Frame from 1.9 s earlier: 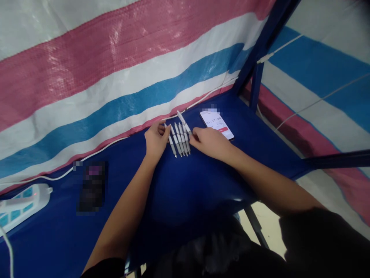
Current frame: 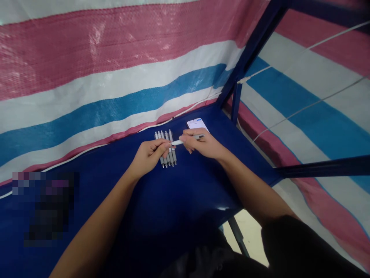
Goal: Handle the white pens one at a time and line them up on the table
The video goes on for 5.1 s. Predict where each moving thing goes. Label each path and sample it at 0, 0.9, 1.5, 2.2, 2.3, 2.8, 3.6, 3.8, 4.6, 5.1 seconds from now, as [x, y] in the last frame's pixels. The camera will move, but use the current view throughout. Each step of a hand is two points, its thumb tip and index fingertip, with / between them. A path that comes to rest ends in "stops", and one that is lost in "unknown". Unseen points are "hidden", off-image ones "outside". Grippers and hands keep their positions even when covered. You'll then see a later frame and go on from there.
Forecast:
white pen with gray grip: [180, 142] [171, 137] [178, 127] [172, 134] [172, 135] [171, 138] [174, 144] [176, 153] [182, 144] [182, 141]
left hand: [169, 141]/[171, 149] [162, 142]/[164, 143] [162, 141]/[163, 143] [162, 140]/[164, 142] [162, 141]/[164, 142] [162, 141]/[164, 140] [168, 146]/[166, 144] [174, 152]/[168, 141] [172, 140]/[167, 125] [174, 144]/[173, 131]
right hand: [176, 136]/[190, 144] [181, 132]/[186, 132] [192, 114]/[194, 106] [180, 129]/[183, 125] [180, 127]/[184, 128] [179, 131]/[186, 139] [176, 144]/[184, 148] [174, 159]/[177, 156] [175, 147]/[172, 122] [173, 145]/[174, 120]

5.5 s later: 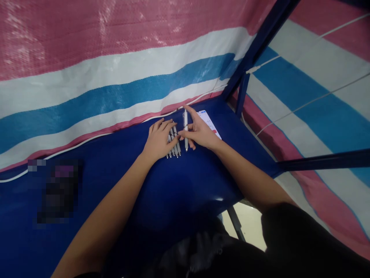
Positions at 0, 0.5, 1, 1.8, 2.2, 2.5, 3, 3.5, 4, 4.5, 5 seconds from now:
white pen with gray grip: [186, 130] [189, 131] [190, 135] [189, 131] [191, 129] [193, 127] [190, 129] [190, 128] [190, 131] [191, 130] [195, 131]
left hand: [178, 136]/[177, 124] [178, 137]/[178, 123] [182, 138]/[178, 124] [179, 137]/[178, 126] [177, 138]/[178, 122] [177, 138]/[178, 124] [168, 123]/[161, 114] [163, 120]/[160, 114] [164, 120]/[161, 115] [166, 122]/[163, 117] [164, 122]/[160, 118]
right hand: [178, 133]/[181, 107] [179, 131]/[181, 108] [180, 135]/[179, 109] [179, 135]/[176, 113] [179, 136]/[176, 112] [181, 131]/[179, 110] [181, 132]/[180, 109] [182, 131]/[182, 109] [182, 133]/[180, 114] [188, 129]/[186, 120] [172, 137]/[181, 144]

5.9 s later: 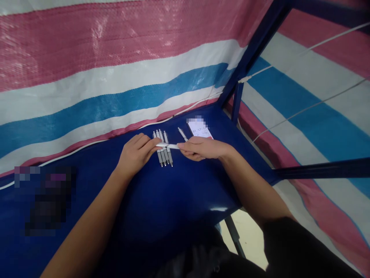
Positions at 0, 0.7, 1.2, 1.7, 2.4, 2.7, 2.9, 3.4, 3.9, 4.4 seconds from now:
white pen with gray grip: [173, 147] [173, 139] [170, 134] [174, 127] [173, 127] [173, 127] [172, 129] [169, 135] [168, 135] [169, 137]
left hand: [161, 147]/[161, 145] [157, 142]/[159, 145] [161, 144]/[161, 145] [158, 141]/[161, 141] [157, 140]/[160, 141] [157, 140]/[160, 141] [158, 141]/[161, 142] [157, 141]/[160, 140] stops
right hand: [173, 144]/[193, 153] [176, 136]/[183, 138] [181, 122]/[183, 123] [193, 110]/[192, 100] [195, 111]/[198, 104] [195, 112]/[199, 107] [187, 118]/[191, 113] [179, 125]/[181, 124] [174, 133]/[178, 129] [176, 133]/[183, 136]

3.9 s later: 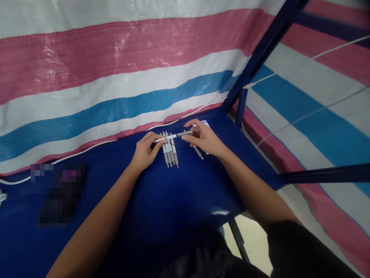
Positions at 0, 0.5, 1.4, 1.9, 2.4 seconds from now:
white pen with gray grip: [175, 136] [177, 138] [168, 144] [184, 150] [185, 145]
left hand: [164, 140]/[166, 139] [165, 141]/[167, 139] [162, 140]/[155, 133] [170, 142]/[168, 133] [168, 142]/[171, 140]
right hand: [181, 135]/[186, 131] [184, 134]/[189, 138] [173, 152]/[180, 157] [179, 151]/[171, 132] [179, 146]/[176, 125]

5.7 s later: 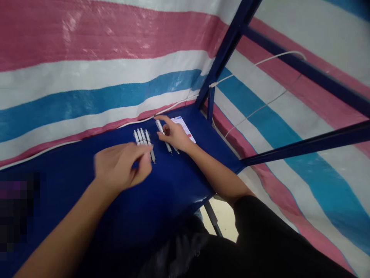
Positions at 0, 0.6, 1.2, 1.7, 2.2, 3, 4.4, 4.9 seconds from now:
white pen with gray grip: [138, 141] [138, 141] [138, 141] [141, 143] [130, 147] [146, 143] [143, 141] [142, 129]
left hand: [146, 147]/[149, 146] [152, 132]/[144, 132] [151, 133]/[143, 133] [138, 123]/[130, 127] [125, 125]/[120, 129] [135, 145]/[136, 148] [131, 144]/[134, 150] [127, 141]/[130, 150]
right hand: [158, 134]/[154, 119] [158, 135]/[152, 115] [157, 138]/[150, 119] [155, 139]/[148, 123] [158, 135]/[157, 132] [148, 136]/[165, 148] [154, 135]/[160, 140] [161, 120]/[161, 118]

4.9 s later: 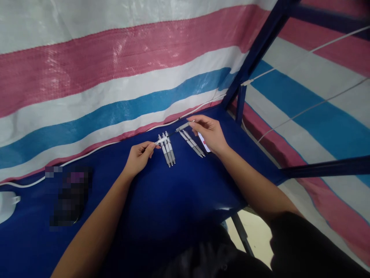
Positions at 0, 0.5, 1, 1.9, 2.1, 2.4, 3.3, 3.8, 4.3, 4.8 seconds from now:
white pen with gray grip: [171, 134] [170, 138] [170, 142] [170, 147] [171, 149] [170, 149] [177, 143] [189, 145] stops
left hand: [156, 143]/[158, 151] [157, 144]/[161, 150] [159, 146]/[162, 151] [161, 149]/[161, 150] [162, 150]/[162, 150] [162, 151]/[162, 150] [181, 142]/[177, 131] [163, 129]/[164, 127] [166, 134]/[168, 132] [172, 137]/[169, 132]
right hand: [188, 124]/[188, 121] [183, 131]/[182, 128] [179, 136]/[185, 141] [175, 141]/[183, 148] [175, 144]/[181, 150] [174, 147]/[178, 153] [180, 149]/[173, 130] [186, 145]/[179, 125] [185, 150]/[175, 128] [186, 149]/[175, 130]

